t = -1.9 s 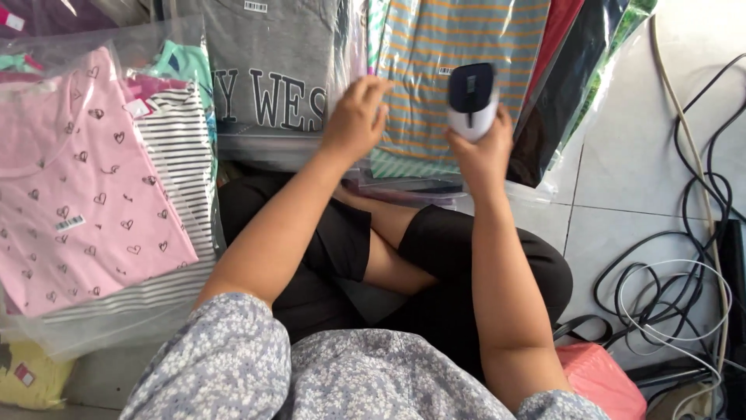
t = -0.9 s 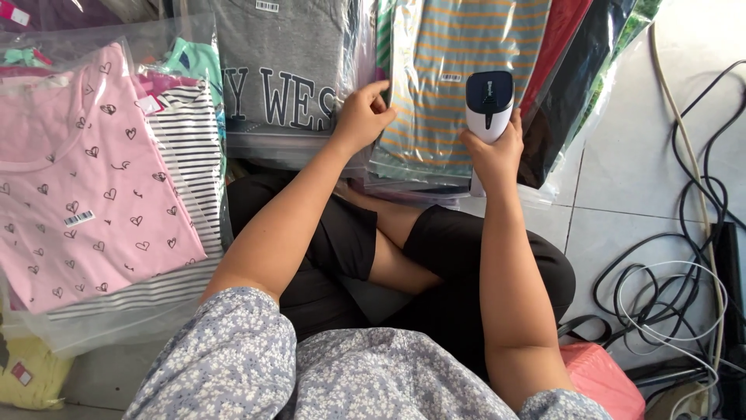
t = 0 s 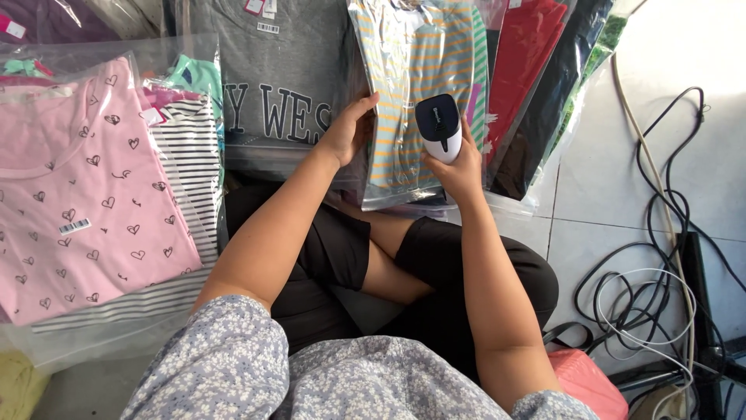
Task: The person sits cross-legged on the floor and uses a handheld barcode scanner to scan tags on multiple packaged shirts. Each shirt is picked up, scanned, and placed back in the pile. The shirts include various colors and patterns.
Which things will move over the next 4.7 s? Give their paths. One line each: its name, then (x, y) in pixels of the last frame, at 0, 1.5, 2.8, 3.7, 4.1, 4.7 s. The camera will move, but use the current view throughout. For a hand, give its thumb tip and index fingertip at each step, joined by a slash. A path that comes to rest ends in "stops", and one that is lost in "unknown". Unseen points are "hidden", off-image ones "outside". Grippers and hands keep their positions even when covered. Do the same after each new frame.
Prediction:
bagged gray shirt with orange stripes: (415, 87) (387, 84) (395, 86) stops
left hand: (378, 94)/(382, 88) (329, 62)/(344, 55) (330, 62)/(347, 49) stops
right hand: (420, 155)/(441, 126) (418, 157)/(426, 146) stops

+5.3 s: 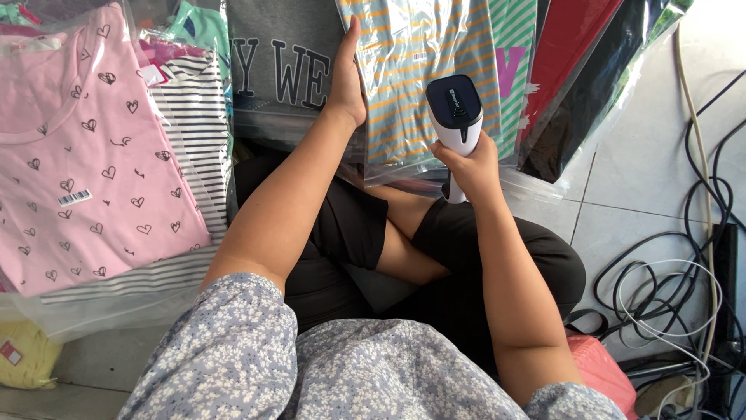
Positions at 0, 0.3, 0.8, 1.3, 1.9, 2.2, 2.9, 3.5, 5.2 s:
white and black barcode scanner: (455, 114) (453, 115) (452, 115) (452, 114) (452, 111) (450, 110) (450, 109) (449, 109) (486, 106)
bagged gray shirt with orange stripes: (422, 62) (421, 62) (420, 62) (420, 65) (424, 66) (424, 66) (424, 65) (425, 66) (87, 155)
left hand: (353, 30)/(369, 16) (352, 31)/(369, 17) (355, 31)/(370, 18) (372, 47)/(382, 46) (377, 47)/(389, 47) (378, 45)/(391, 45) (378, 45)/(392, 45) (379, 46)/(392, 47) outside
right hand: (434, 150)/(447, 134) (434, 150)/(449, 134) (432, 150)/(447, 136) (431, 148)/(445, 134) (431, 147)/(445, 130) (431, 146)/(446, 130) (430, 145)/(445, 129) (430, 146)/(445, 129) (465, 135)/(478, 126)

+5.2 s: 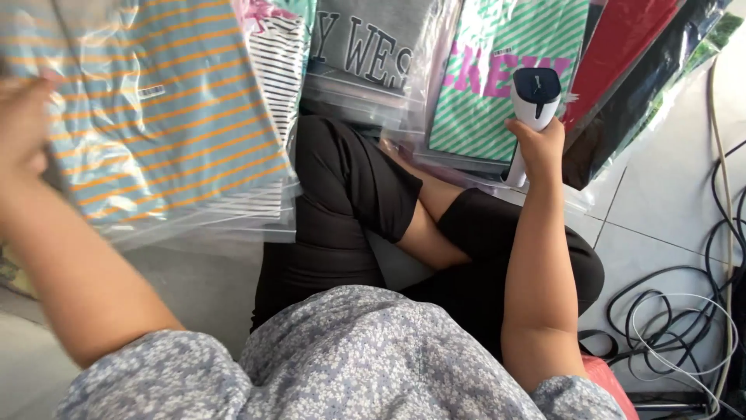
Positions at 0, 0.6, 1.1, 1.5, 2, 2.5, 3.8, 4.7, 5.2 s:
white and black barcode scanner: (535, 98) (515, 96) (521, 90) (533, 83) (515, 82) stops
left hand: (53, 83)/(52, 93) (458, 88)/(474, 48) (456, 106)/(467, 70) (450, 112)/(461, 78) stops
right hand: (509, 123)/(523, 117) (498, 128)/(509, 115) (502, 121)/(519, 105) (508, 113)/(527, 99) (498, 113)/(511, 99) (499, 112)/(510, 100) stops

